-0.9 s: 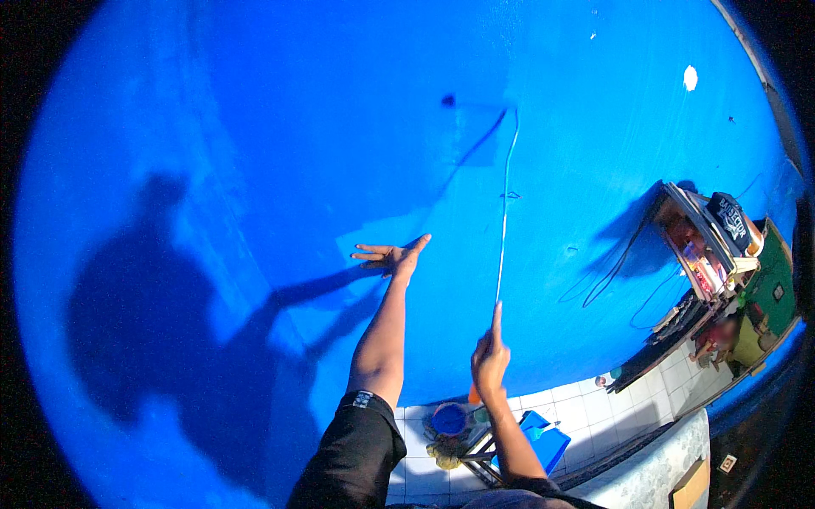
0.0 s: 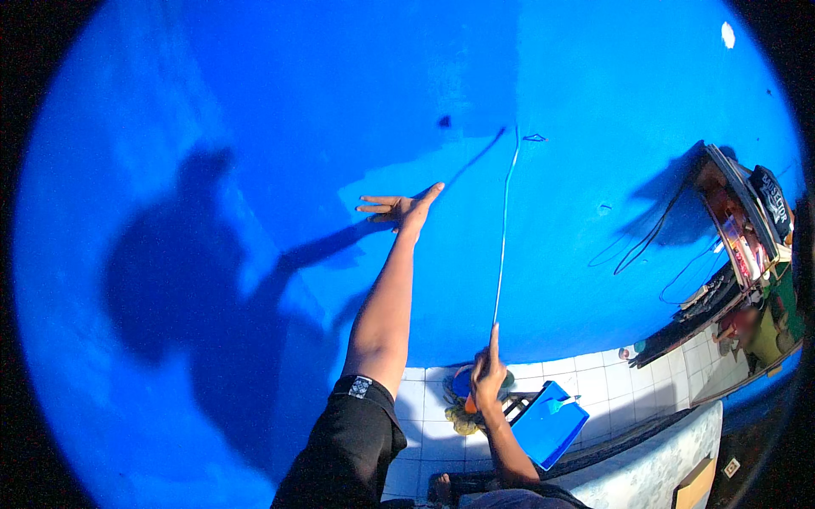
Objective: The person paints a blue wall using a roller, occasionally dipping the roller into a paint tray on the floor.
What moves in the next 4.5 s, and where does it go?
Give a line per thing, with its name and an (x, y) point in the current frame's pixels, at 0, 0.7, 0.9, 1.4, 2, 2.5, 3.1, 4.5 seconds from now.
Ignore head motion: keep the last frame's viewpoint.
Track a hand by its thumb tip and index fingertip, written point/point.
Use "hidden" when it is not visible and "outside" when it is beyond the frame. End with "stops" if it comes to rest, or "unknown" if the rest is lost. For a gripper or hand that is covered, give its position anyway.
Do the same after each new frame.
long-handled paint roller: (503, 242) (476, 145) (484, 195) (482, 203) (499, 282) (500, 278) (524, 267) (561, 232)
left hand: (445, 192)/(405, 192) (448, 194)/(397, 190) (449, 198)/(396, 192) (446, 196)/(385, 188) (446, 192)/(400, 176) (444, 194)/(367, 195) (446, 211)/(387, 190) (443, 205)/(393, 197)
right hand: (482, 355)/(500, 323) (454, 284)/(477, 245) (466, 325)/(484, 288) (461, 336)/(478, 306) (478, 381)/(493, 356) (481, 377)/(497, 352) (503, 390)/(520, 360) (538, 347)/(560, 316)

